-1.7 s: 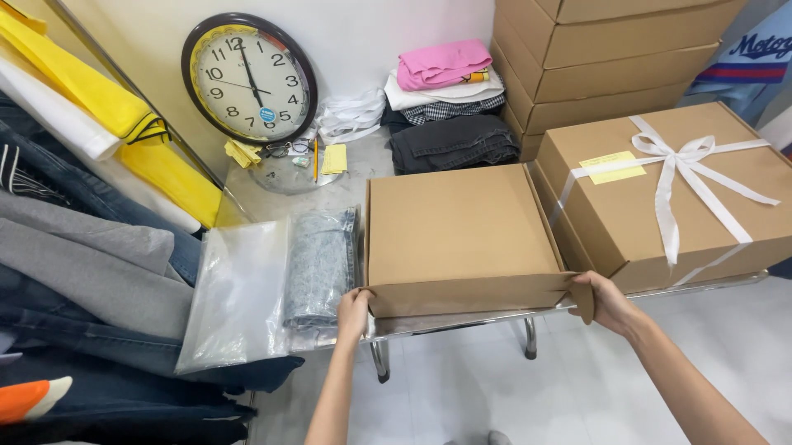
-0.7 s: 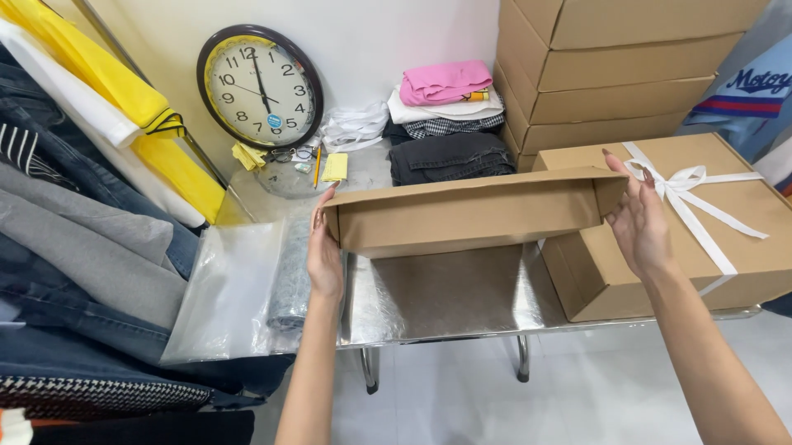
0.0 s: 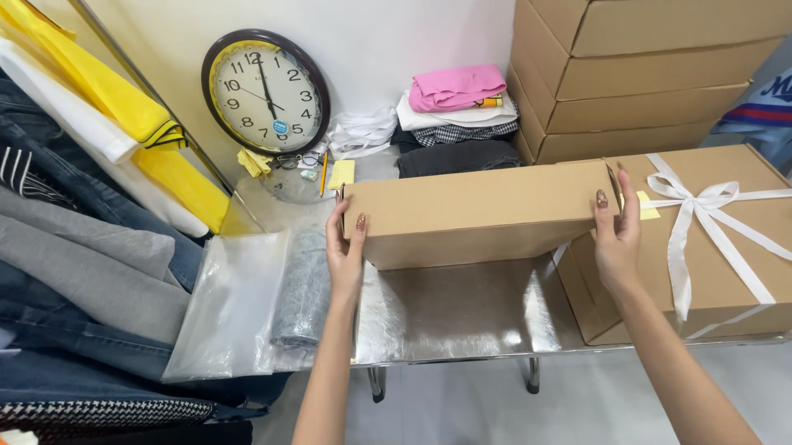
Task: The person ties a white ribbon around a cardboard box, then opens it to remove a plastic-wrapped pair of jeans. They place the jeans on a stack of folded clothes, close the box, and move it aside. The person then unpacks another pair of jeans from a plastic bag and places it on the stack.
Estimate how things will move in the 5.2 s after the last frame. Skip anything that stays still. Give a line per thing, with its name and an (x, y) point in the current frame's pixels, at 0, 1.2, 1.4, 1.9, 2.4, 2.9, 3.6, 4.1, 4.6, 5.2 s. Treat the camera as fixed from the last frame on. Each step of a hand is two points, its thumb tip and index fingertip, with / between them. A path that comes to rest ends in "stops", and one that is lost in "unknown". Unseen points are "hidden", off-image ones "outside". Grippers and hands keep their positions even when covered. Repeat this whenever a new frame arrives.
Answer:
plain brown cardboard box: (476, 213) (446, 208) (443, 129) outside outside outside outside outside outside hidden
left hand: (361, 223)/(347, 203) (341, 274)/(341, 277) (320, 226)/(325, 223) outside outside outside outside outside (480, 27)/(470, 13) (285, 246)/(289, 238)
right hand: (604, 198)/(620, 173) (566, 254)/(571, 245) (594, 193)/(600, 194) outside outside outside outside outside (649, 36)/(641, 12) (443, 202)/(434, 191)

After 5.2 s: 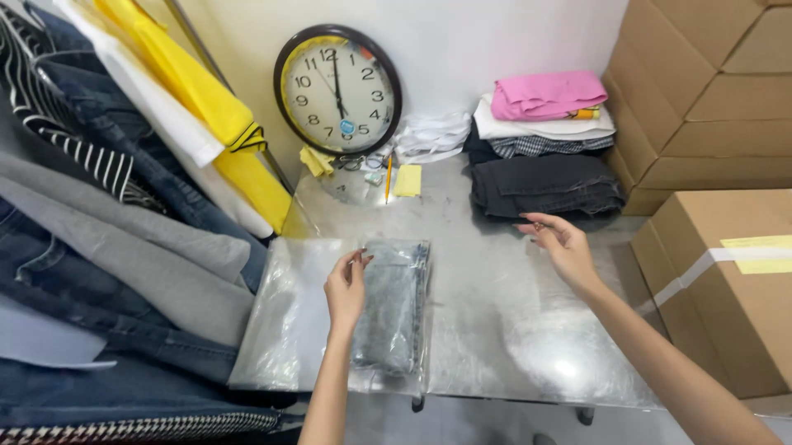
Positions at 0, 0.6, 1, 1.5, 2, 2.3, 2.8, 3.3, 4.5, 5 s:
folded light-wash jeans: (391, 307) (388, 304) (406, 299) (463, 277) (462, 274) (463, 277) (463, 285) (463, 282) (473, 275) (431, 290)
clear plastic bag: (391, 313) (388, 310) (407, 306) (463, 281) (466, 276) (464, 279) (463, 287) (463, 284) (492, 287) (466, 295)
left hand: (358, 261)/(361, 251) (353, 302)/(348, 301) (384, 302)/(373, 303) (486, 322)/(486, 318) (393, 255)/(378, 250) (405, 284)/(404, 292) (408, 334)/(411, 340) (404, 286)/(384, 300) (455, 289)/(453, 305) (390, 266)/(407, 305)
right hand: (537, 227)/(526, 214) (434, 311)/(436, 303) (436, 305)/(446, 296) (514, 275)/(522, 255) (542, 317)/(550, 305) (535, 315)/(540, 308) (544, 297)/(542, 299) (541, 271)/(534, 289) (471, 279)/(486, 274) (468, 305)/(455, 282)

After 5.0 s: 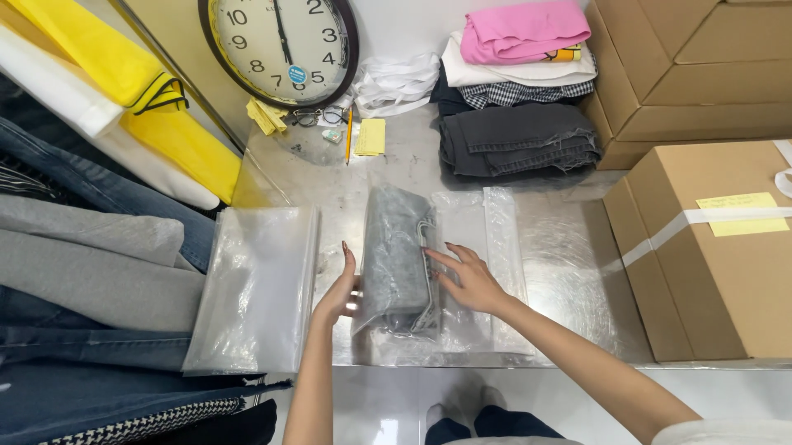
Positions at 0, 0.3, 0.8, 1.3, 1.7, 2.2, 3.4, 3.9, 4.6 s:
folded light-wash jeans: (400, 260) (389, 264) (385, 264) (384, 265) (389, 267) (389, 267) (400, 262) (387, 261) (382, 260)
clear plastic bag: (436, 266) (436, 272) (434, 268) (448, 273) (443, 267) (444, 264) (460, 275) (471, 277) (475, 278)
left hand: (349, 240)/(374, 277) (380, 252)/(354, 277) (383, 266)/(347, 268) (396, 248)/(372, 222) (544, 274)/(518, 275) (526, 257)/(524, 268) (400, 254)/(406, 264) (345, 237)/(352, 253) (345, 235)/(358, 245)
right hand: (439, 274)/(425, 251) (481, 288)/(469, 258) (503, 269)/(499, 235) (547, 269)/(547, 260) (535, 264)/(538, 260) (552, 249)/(545, 246) (425, 262)/(428, 267) (394, 239)/(406, 248) (381, 228)/(389, 236)

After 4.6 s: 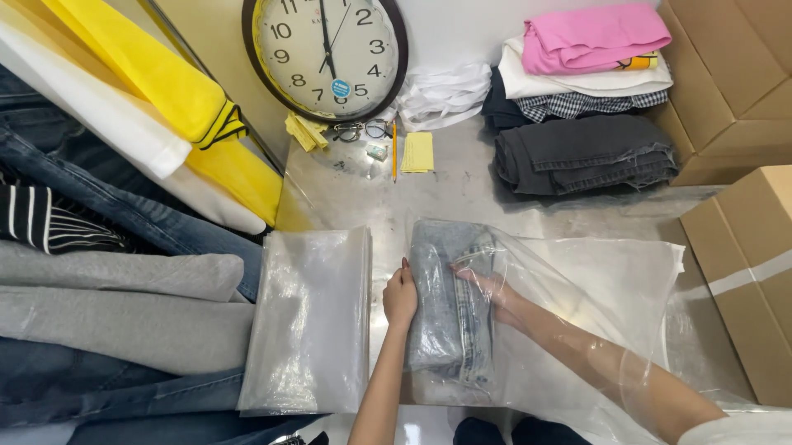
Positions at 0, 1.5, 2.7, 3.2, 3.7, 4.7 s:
folded light-wash jeans: (450, 299) (618, 281) (679, 162) (656, 78) (637, 111) (625, 124)
clear plastic bag: (538, 309) (475, 264) (458, 296) stops
left hand: (406, 269)/(418, 278) (341, 245)/(349, 258) (510, 178)/(515, 179) (568, 97)/(612, 126) (546, 86)/(541, 121) (551, 114)/(522, 96)
right hand: (451, 266)/(453, 270) (642, 248)/(633, 251) (657, 177)/(701, 134) (621, 100)/(632, 58) (604, 125)/(593, 110) (575, 185)/(563, 140)

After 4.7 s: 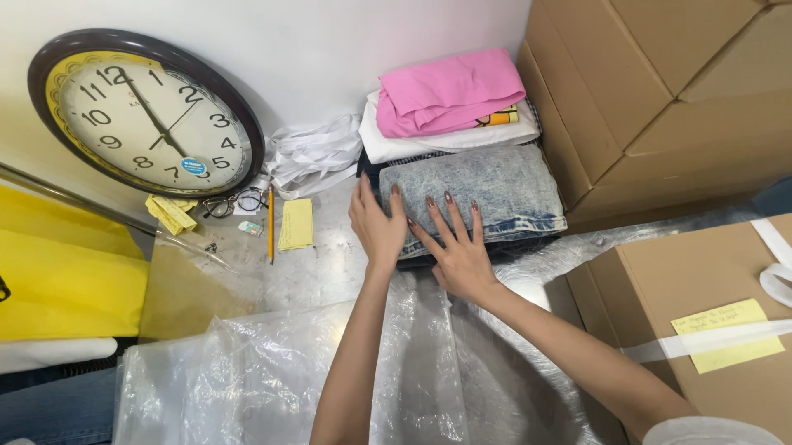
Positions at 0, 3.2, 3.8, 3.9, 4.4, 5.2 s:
folded light-wash jeans: (473, 198) (464, 212) stops
clear plastic bag: (334, 377) (334, 377) (353, 396) (357, 393) (419, 385) (450, 399)
left hand: (393, 194)/(363, 174) (322, 293)/(310, 259) (314, 427)/(303, 392) (321, 434)/(309, 395) outside/(405, 405) outside

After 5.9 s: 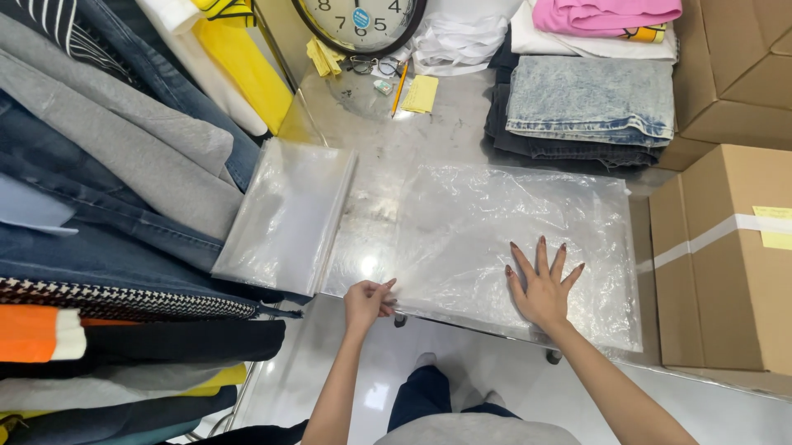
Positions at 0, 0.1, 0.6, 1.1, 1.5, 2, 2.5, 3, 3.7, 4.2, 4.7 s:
clear plastic bag: (514, 251) (514, 251) (515, 246) (513, 235) (507, 233) (511, 218) (511, 203) (511, 203) (532, 199) (525, 214) (523, 227)
left hand: (388, 286)/(386, 290) (374, 287)/(374, 292) (437, 261)/(432, 238) (435, 266)/(429, 239) (436, 268)/(431, 239) (469, 239)/(476, 213) (456, 180)/(455, 163) (448, 168)/(444, 147) (465, 178)/(463, 155) (479, 179)/(474, 153) (526, 261)/(529, 233)
right hand: (510, 271)/(511, 247) (510, 271)/(511, 247) (480, 274)/(473, 251) (501, 283)/(501, 259) (590, 289)/(591, 264) (479, 226)/(483, 199) (480, 217)/(486, 195) (489, 203)/(487, 182) (586, 192)/(586, 169) (612, 244)/(644, 225) (627, 266)/(628, 273)

